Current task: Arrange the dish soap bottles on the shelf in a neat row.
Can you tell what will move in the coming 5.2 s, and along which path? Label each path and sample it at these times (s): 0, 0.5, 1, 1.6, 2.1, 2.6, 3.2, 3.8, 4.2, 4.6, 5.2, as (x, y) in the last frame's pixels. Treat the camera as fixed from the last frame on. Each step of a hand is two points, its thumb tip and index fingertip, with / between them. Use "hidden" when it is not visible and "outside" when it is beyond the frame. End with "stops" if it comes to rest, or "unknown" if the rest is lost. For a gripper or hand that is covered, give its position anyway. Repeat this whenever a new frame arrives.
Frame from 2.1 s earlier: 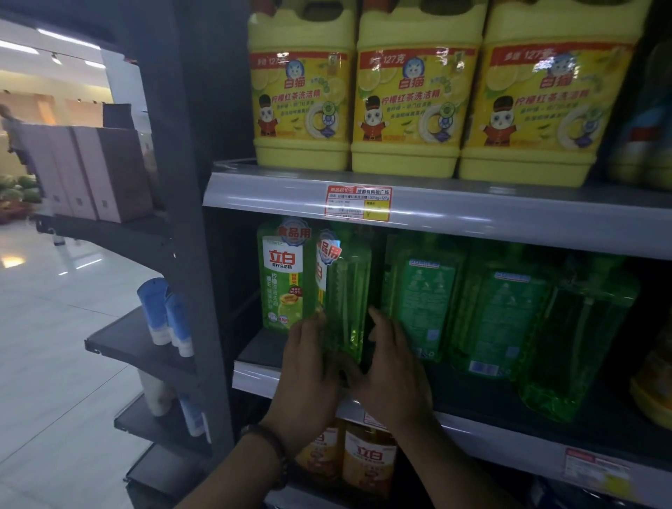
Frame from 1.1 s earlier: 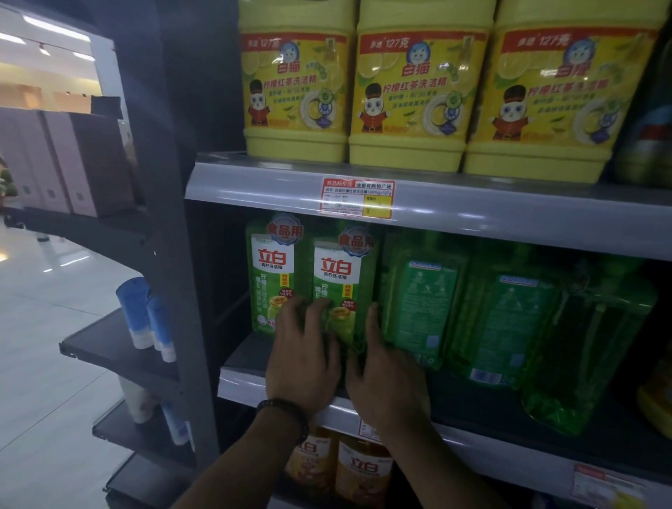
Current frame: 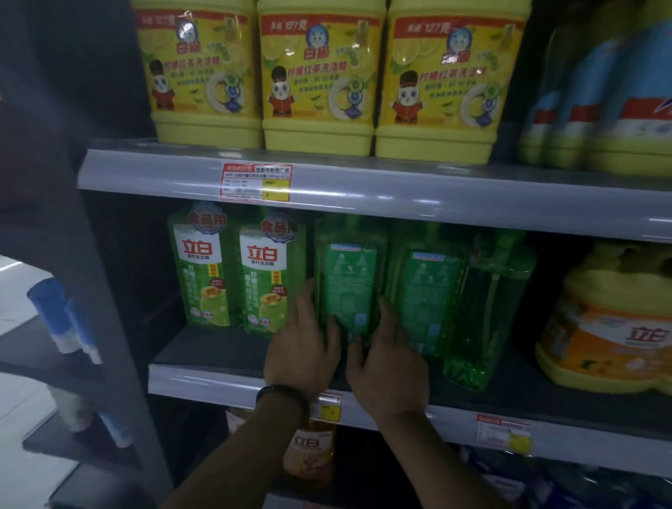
green dish soap bottle: (349, 279) (346, 280) (344, 281) (336, 286) (340, 283) (338, 279) (337, 277) (334, 286) stops
green dish soap bottle: (425, 290) (425, 290) (425, 290) (425, 290) (425, 290) (425, 290) (425, 290) (425, 290) (421, 295) (419, 304) (399, 303)
left hand: (333, 316)/(312, 279) (312, 307)/(303, 296) (318, 310)/(307, 284) (302, 309)/(309, 299) (336, 321)/(331, 305) (323, 315)/(322, 295) (323, 317)/(304, 285) (412, 321)/(399, 287) (436, 309)/(413, 277) (435, 310)/(394, 295) (428, 333)/(392, 308)
right hand: (355, 335)/(384, 296) (334, 345)/(385, 285) (329, 346)/(385, 286) (332, 338)/(352, 303) (353, 334)/(361, 314) (350, 337)/(356, 309) (345, 331)/(371, 297) (416, 373)/(432, 328) (410, 361)/(418, 326) (405, 373)/(428, 322) (372, 381)/(411, 319)

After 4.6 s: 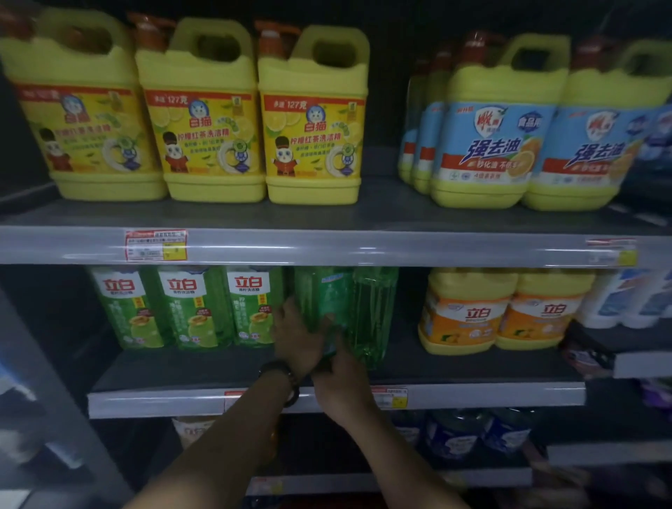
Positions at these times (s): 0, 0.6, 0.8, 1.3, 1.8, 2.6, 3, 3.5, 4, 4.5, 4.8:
green dish soap bottle: (326, 307) (302, 314) (301, 316) (289, 318) (232, 323) (111, 322) (107, 323) stops
left hand: (334, 314)/(305, 303) (318, 339)/(295, 320) (294, 356)/(299, 328) (273, 344)/(274, 316) (222, 364)/(211, 326) (120, 384)/(100, 351) (113, 394)/(101, 351) (230, 381)/(236, 357) (349, 351)/(353, 334) (368, 330)/(373, 330) (357, 357)/(359, 335)
right hand: (311, 367)/(333, 322) (281, 380)/(316, 323) (272, 366)/(305, 333) (280, 361)/(299, 327) (245, 360)/(250, 343) (138, 359)/(151, 339) (133, 362)/(147, 343) (280, 349)/(294, 334) (369, 360)/(396, 332) (349, 360)/(382, 323) (360, 357)/(386, 331)

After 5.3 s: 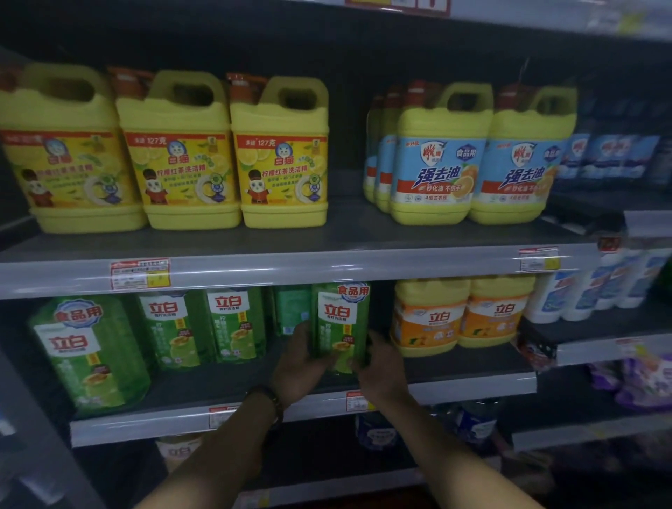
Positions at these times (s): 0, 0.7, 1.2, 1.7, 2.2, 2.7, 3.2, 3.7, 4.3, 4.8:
green dish soap bottle: (340, 324) (286, 338) (208, 344) (173, 344) (165, 345) stops
green dish soap bottle: (293, 309) (293, 309) (293, 309) (293, 309) (293, 309) (293, 309) (296, 310) (297, 316) (302, 328) (278, 329)
left hand: (335, 358)/(335, 334) (289, 384)/(274, 338) (209, 397)/(193, 350) (174, 410)/(147, 368) (175, 416)/(136, 371) (278, 411)/(273, 378) (288, 394)/(292, 368) (287, 397)/(292, 369) (306, 378)/(292, 357) (302, 361)/(272, 347)
right hand: (347, 360)/(352, 338) (295, 361)/(302, 367) (218, 377)/(235, 371) (196, 379)/(204, 373) (187, 383)/(198, 377) (291, 360)/(301, 351) (293, 332)/(306, 317) (290, 340)/(307, 326) (294, 375)/(314, 367) (272, 404)/(278, 403)

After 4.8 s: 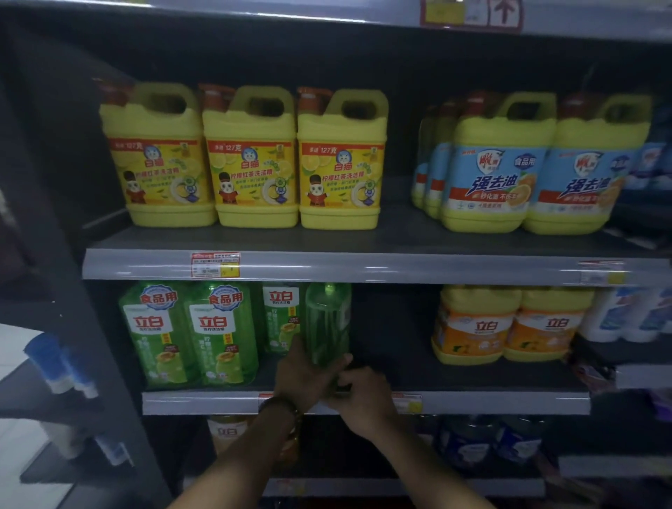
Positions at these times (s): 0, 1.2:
green dish soap bottle: (328, 324) (283, 331)
left hand: (349, 357)/(319, 341) (280, 373)/(272, 345)
right hand: (319, 394)/(324, 395) (285, 360)/(302, 345)

